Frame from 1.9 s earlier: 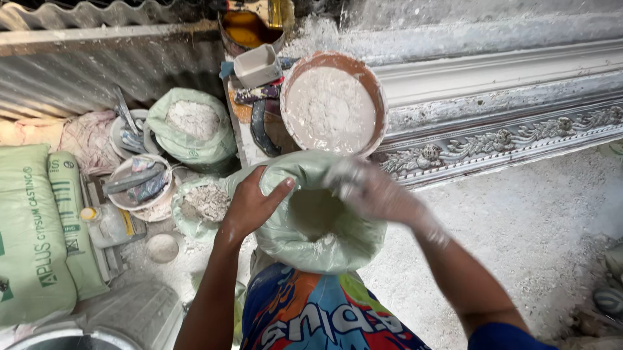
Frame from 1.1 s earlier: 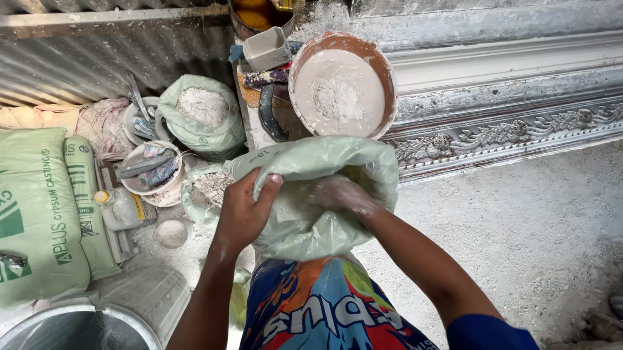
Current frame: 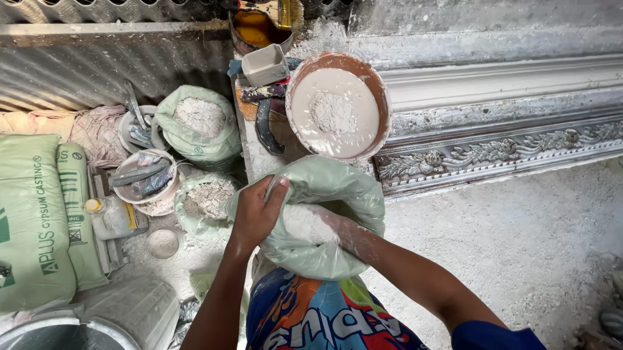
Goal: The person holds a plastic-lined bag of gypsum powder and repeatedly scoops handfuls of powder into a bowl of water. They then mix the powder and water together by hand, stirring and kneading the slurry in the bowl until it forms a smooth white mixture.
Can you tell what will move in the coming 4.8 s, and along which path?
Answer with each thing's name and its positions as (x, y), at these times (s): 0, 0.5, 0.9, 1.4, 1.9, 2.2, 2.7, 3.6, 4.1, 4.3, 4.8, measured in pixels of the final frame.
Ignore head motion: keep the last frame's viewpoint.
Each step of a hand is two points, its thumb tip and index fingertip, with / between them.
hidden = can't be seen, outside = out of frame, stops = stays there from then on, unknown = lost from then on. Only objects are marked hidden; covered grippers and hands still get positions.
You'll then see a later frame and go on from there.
green plastic bag of gypsum powder: (316, 216) (310, 205) (311, 206) (312, 207) (315, 209) (318, 209) (310, 207) (308, 200) (310, 201) stops
left hand: (285, 181)/(289, 185) (261, 152)/(271, 159) (263, 154)/(271, 171) (268, 157)/(273, 176) (273, 164)/(284, 175) (282, 164)/(296, 170) (293, 180)/(301, 186) (257, 150)/(271, 154) (259, 151)/(273, 156) (259, 152)/(274, 155) (263, 155)/(278, 159)
right hand: (293, 216)/(283, 223) (335, 148)/(310, 160) (351, 76)/(346, 92) (350, 144)/(346, 144) (296, 211)/(304, 212) (286, 223)/(290, 227) (283, 201)/(288, 199) (298, 205)/(289, 196) (362, 86)/(346, 92) (351, 84)/(346, 88) (319, 104)/(322, 95)

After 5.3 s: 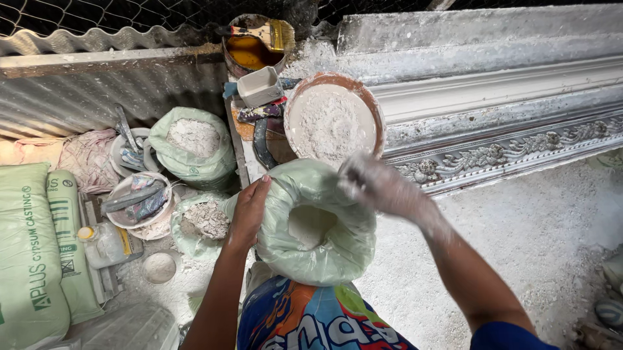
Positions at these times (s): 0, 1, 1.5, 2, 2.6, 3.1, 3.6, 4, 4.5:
green plastic bag of gypsum powder: (315, 223) (309, 223) (315, 221) (311, 220) (312, 227) (313, 231) (381, 299) outside outside
left hand: (266, 178)/(280, 181) (275, 184)/(282, 187) (274, 174)/(283, 178) (259, 172)/(271, 176) (257, 183)/(270, 194) (278, 221)/(269, 208) outside outside outside
right hand: (351, 186)/(350, 181) (276, 224)/(278, 224) (300, 214)/(283, 220) (349, 140)/(330, 137) (332, 120)/(333, 119) (360, 229)/(367, 209) (421, 234)/(426, 209) (369, 315)/(362, 305) outside

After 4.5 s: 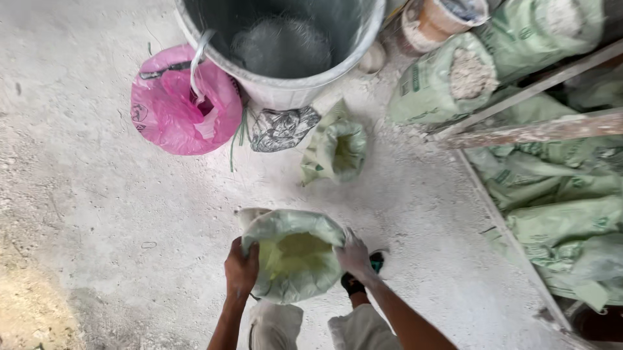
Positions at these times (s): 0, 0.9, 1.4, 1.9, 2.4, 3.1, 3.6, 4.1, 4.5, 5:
green plastic bag of gypsum powder: (294, 255) (305, 166) stops
left hand: (255, 241)/(248, 236) (279, 194)/(266, 197) (503, 207)/(492, 223) outside outside outside outside outside outside outside
right hand: (333, 243)/(347, 220) (362, 203)/(361, 190) (567, 306)/(551, 292) outside outside outside outside outside outside outside

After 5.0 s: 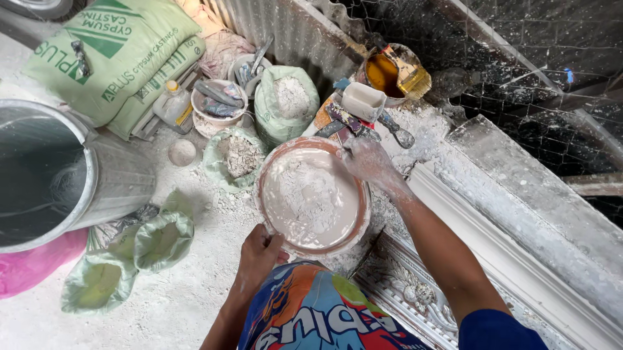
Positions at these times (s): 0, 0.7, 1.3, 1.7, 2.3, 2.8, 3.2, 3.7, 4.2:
left hand: (280, 234)/(276, 240) (218, 222)/(203, 216) (276, 219)/(250, 206) (276, 196)/(251, 188) (281, 197)/(260, 186) (285, 198)/(263, 186) (286, 198)/(264, 188) (275, 187)/(255, 176) (275, 189)/(257, 178)
right hand: (340, 154)/(347, 155) (350, 143)/(348, 132) (359, 184)/(353, 177) (356, 188)/(350, 183) (333, 163)/(333, 162) (312, 155)/(314, 160) (325, 183)/(328, 177) (327, 176)/(326, 172) (299, 155)/(300, 159)

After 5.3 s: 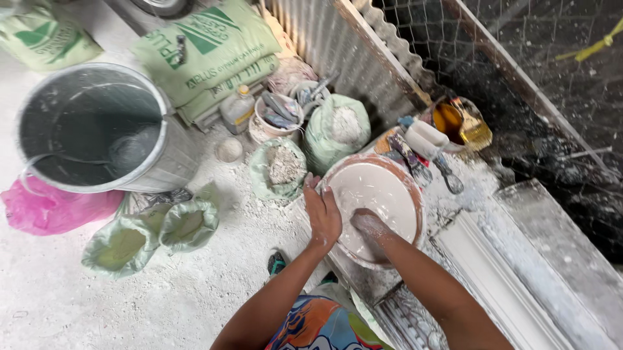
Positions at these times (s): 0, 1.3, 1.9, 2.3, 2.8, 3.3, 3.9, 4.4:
right hand: (346, 220)/(349, 221) (353, 210)/(353, 212) (343, 209)/(346, 206) (351, 213)/(353, 211) (367, 216)/(368, 218) (358, 207)/(357, 210) (354, 204)/(348, 203) (349, 219)/(353, 216)

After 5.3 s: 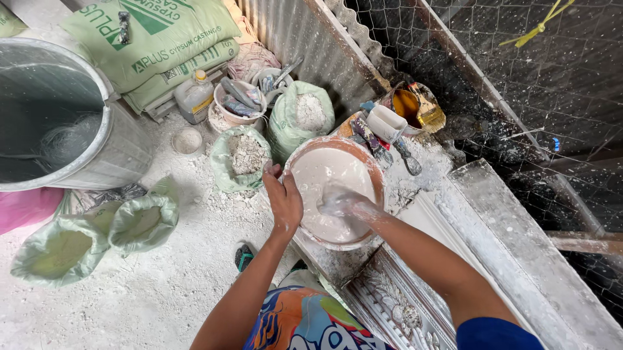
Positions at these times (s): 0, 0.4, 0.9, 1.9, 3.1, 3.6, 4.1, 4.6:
right hand: (323, 205)/(327, 204) (311, 203)/(316, 201) (335, 202)/(341, 202) (319, 194)/(328, 195) (311, 195)/(317, 196) (311, 204)/(316, 201) (300, 204)/(305, 194) (302, 182)/(307, 178)

